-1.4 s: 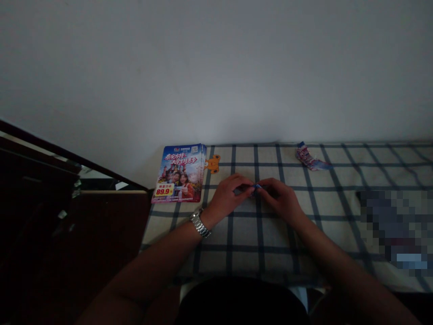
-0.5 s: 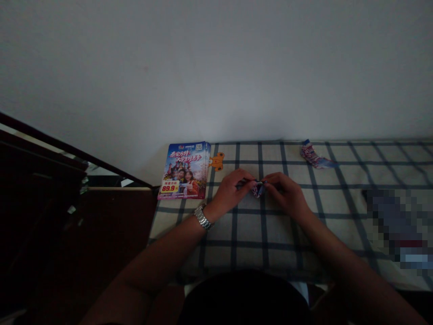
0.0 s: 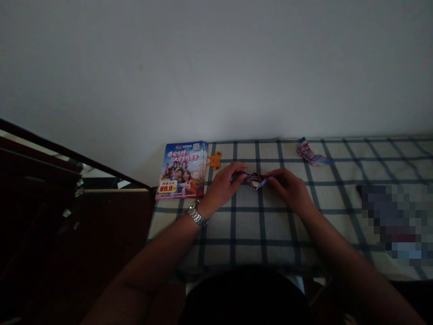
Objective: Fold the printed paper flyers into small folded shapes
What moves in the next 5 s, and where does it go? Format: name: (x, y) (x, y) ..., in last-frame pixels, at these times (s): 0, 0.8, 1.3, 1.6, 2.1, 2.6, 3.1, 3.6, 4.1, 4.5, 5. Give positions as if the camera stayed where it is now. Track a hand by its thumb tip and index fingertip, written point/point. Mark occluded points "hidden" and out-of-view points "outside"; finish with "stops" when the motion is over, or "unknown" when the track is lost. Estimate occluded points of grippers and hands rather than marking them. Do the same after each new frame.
left hand: (244, 175)/(246, 169) (246, 189)/(251, 187) (249, 193)/(253, 187) (250, 192)/(252, 182) (253, 191)/(252, 183) (251, 185)/(248, 180) (253, 192)/(255, 186) (251, 190)/(253, 187) (253, 188)/(256, 176) (252, 188)/(252, 184) (254, 186)/(252, 186)
right hand: (269, 180)/(268, 177) (262, 194)/(255, 187) (261, 193)/(255, 188) (262, 191)/(261, 185) (262, 190)/(260, 184) (262, 189)/(263, 179) (261, 191)/(258, 187) (261, 190)/(259, 188) (261, 188)/(265, 181) (262, 187)/(260, 183) (260, 187)/(260, 186)

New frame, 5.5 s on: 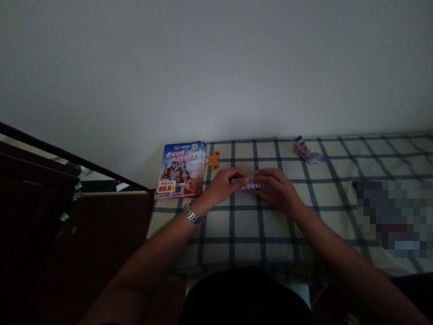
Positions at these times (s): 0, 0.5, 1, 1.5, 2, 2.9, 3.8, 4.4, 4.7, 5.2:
left hand: (251, 181)/(248, 179) (250, 178)/(248, 186) (254, 187)/(253, 186) (253, 184)/(253, 185) (254, 187)/(254, 188) (253, 184)/(254, 183) (254, 185)/(251, 184) stops
right hand: (257, 191)/(253, 182) (260, 189)/(254, 189) (260, 188)/(260, 190) (258, 189)/(258, 187) (259, 189)/(257, 187) (261, 185)/(261, 185) (261, 185)/(261, 184) (258, 187)/(256, 185) (260, 186)/(258, 184) (259, 188)/(256, 186)

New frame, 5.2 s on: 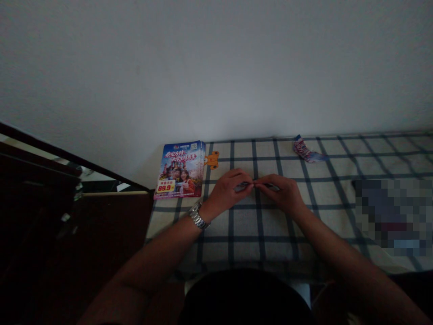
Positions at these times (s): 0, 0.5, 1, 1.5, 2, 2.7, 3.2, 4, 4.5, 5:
left hand: (252, 186)/(252, 186) (250, 183)/(250, 184) (250, 183)/(249, 183) (251, 185)/(250, 184) (251, 186)/(251, 182) (247, 181)/(250, 179) (255, 186)/(258, 180) (252, 183)/(255, 178) (253, 187)/(256, 177) (249, 185)/(252, 176)
right hand: (257, 187)/(255, 186) (259, 186)/(255, 182) (260, 186)/(255, 181) (261, 184)/(256, 182) (262, 185)/(257, 181) (256, 187)/(252, 184) (258, 184)/(257, 185) (257, 184)/(261, 176) (255, 186)/(257, 175) (256, 188)/(258, 174)

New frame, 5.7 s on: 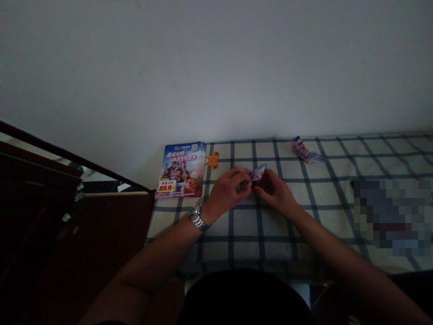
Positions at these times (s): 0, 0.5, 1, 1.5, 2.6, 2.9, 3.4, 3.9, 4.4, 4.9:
left hand: (249, 185)/(251, 184) (246, 181)/(248, 182) (248, 176)/(247, 169) (250, 178)/(250, 175) (251, 178)/(251, 177) (252, 179)/(251, 177) (252, 179)/(251, 178) (252, 178)/(250, 177) (246, 178)/(247, 175) (251, 183)/(251, 180)
right hand: (254, 189)/(255, 177) (254, 188)/(255, 175) (256, 187)/(257, 173) (256, 190)/(257, 176) (257, 189)/(259, 175) (258, 187)/(258, 174) (258, 184)/(263, 189) (259, 184)/(264, 189) (261, 182)/(264, 168) (261, 183)/(260, 178)

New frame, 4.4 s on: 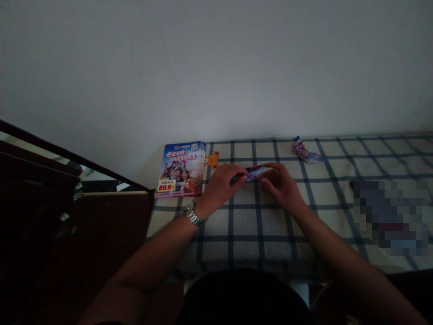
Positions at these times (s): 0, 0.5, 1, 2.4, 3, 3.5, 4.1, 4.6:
folded flyer paper boat: (253, 174) (252, 175) (251, 175) (248, 186) (250, 174) stops
right hand: (261, 182)/(264, 168) (261, 183)/(260, 178) (265, 181)/(264, 178) (256, 192)/(254, 191) (266, 179)/(266, 176) (265, 178)/(267, 175) (278, 169)/(280, 165) (314, 156)/(318, 152)

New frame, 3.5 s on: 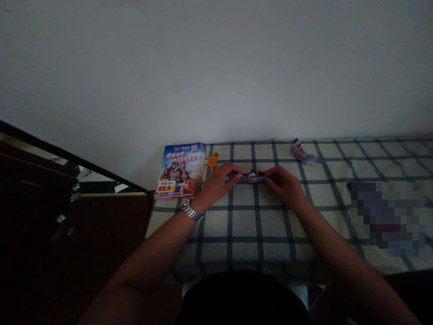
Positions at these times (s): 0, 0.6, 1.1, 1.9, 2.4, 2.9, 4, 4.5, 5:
folded flyer paper boat: (250, 176) (251, 176) (251, 176) (251, 173) (247, 167) (246, 167) (248, 171) stops
folded flyer paper boat: (304, 155) (304, 155) (304, 155) (297, 156) (271, 168) (257, 177) (253, 180) stops
left hand: (241, 175)/(242, 173) (240, 176)/(241, 174) (241, 176)/(241, 175) (240, 174)/(240, 173) (236, 166)/(234, 167) (236, 166)/(235, 165) (241, 172)/(241, 169) stops
right hand: (264, 180)/(266, 176) (277, 170)/(279, 166) (312, 157)/(316, 154) (302, 162)/(304, 157) (279, 174)/(278, 168) (268, 184)/(265, 178) (262, 188)/(266, 170) stops

